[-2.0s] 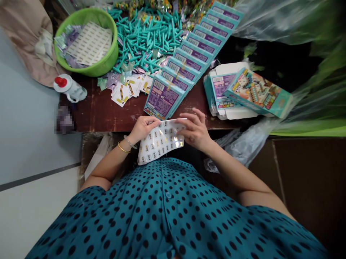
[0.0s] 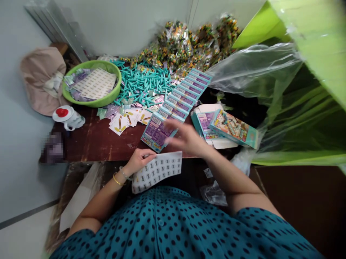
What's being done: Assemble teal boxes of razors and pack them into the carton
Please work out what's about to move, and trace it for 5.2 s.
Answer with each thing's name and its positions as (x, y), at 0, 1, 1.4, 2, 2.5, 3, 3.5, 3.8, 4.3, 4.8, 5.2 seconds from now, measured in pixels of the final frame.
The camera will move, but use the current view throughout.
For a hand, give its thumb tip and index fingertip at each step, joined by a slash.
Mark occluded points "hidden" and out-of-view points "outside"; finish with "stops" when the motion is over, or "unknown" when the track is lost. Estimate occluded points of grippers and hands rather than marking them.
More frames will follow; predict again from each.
white sticker sheet: (158, 170) (179, 168) (182, 165) (178, 168) (180, 162) (186, 164) (185, 172) (181, 170) (158, 169) (161, 169) (162, 169)
left hand: (156, 155)/(158, 157) (175, 156)/(173, 160) (180, 158)/(179, 159) (180, 158)/(180, 157) (179, 150)/(177, 150) (187, 160)/(187, 159) (187, 159)/(184, 161) (173, 154)/(169, 157) (151, 158)/(149, 162) (156, 157)/(154, 162) (157, 158)/(154, 163)
right hand: (168, 131)/(166, 121) (187, 154)/(185, 158) (190, 155)/(189, 155) (188, 155)/(186, 155) (189, 164)/(184, 159) (193, 159)/(194, 144) (194, 157)/(195, 143) (205, 125)/(211, 108) (190, 88)/(194, 71) (196, 82)/(196, 82) (209, 79)/(214, 68)

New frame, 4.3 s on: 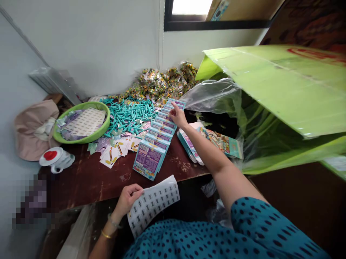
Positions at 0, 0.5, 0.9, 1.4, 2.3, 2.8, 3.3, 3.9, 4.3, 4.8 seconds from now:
white sticker sheet: (154, 202) (157, 201) (158, 200) (187, 201) (209, 200) (201, 203) (190, 199) (190, 203) (180, 203) (180, 207)
left hand: (144, 190)/(143, 195) (150, 188)/(149, 194) (151, 189)/(150, 194) (175, 183)/(171, 184) (197, 182)/(193, 181) (196, 185)/(194, 183) (186, 191)/(185, 188) (180, 187)/(178, 189) (175, 180)/(172, 181) (176, 181)/(173, 183)
right hand: (170, 115)/(170, 103) (174, 110)/(174, 110) (182, 108)/(183, 100) (190, 185)/(189, 187) unknown

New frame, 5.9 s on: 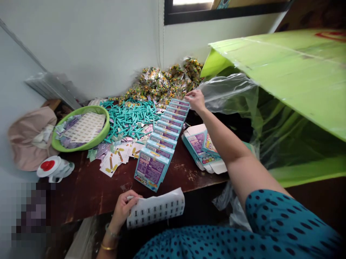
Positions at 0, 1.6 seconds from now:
white sticker sheet: (156, 209) (197, 222)
left hand: (139, 197)/(139, 200) (185, 198)/(183, 203)
right hand: (184, 98)/(185, 96) (193, 203)/(190, 205)

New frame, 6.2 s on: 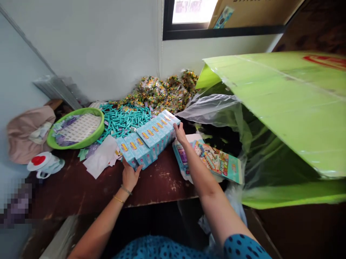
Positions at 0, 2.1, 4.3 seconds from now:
row of assembled teal boxes: (150, 140) (125, 155) (138, 149)
left hand: (141, 164)/(129, 157) (130, 226)/(131, 212) unknown
right hand: (174, 123)/(175, 124) (157, 133)/(152, 132) (161, 121)/(159, 122)

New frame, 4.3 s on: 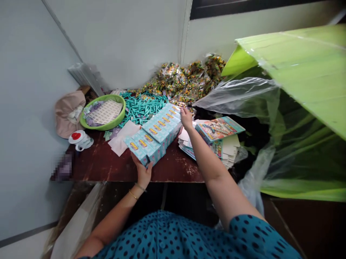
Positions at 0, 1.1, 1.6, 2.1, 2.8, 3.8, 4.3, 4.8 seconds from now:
row of assembled teal boxes: (156, 134) (161, 128) (166, 124) (172, 119) (171, 116) (172, 117) (172, 118) (167, 119)
right hand: (181, 107)/(179, 109) (172, 127)/(168, 122) (191, 103)/(189, 103) (198, 96)/(197, 97) (159, 133)/(156, 121) (189, 104)/(188, 100) (199, 91)/(195, 96) (188, 95)/(188, 100)

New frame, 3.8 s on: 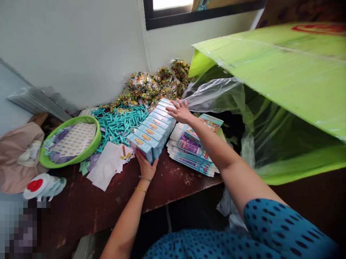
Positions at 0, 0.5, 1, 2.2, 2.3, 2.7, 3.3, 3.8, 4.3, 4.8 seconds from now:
row of assembled teal boxes: (155, 129) (155, 130) (150, 133) (141, 211) (141, 210) (149, 203) (138, 196) (115, 188) (146, 150) (152, 134)
left hand: (158, 159)/(137, 150) (158, 159)/(137, 150) (124, 151)/(137, 147) (66, 241)/(98, 211) (63, 243)/(96, 210) (105, 232)/(114, 224) (112, 246)/(102, 233) (106, 228)/(103, 222) (146, 187)/(125, 181) (150, 163)/(137, 152)
right hand: (168, 112)/(166, 108) (174, 98)/(172, 102) (165, 104)/(166, 108) (176, 184)/(171, 180) (177, 182)/(171, 177) (170, 174)/(175, 178) (177, 197)/(172, 179) (156, 155)/(151, 147) (168, 117)/(167, 116) (170, 107)/(174, 101)

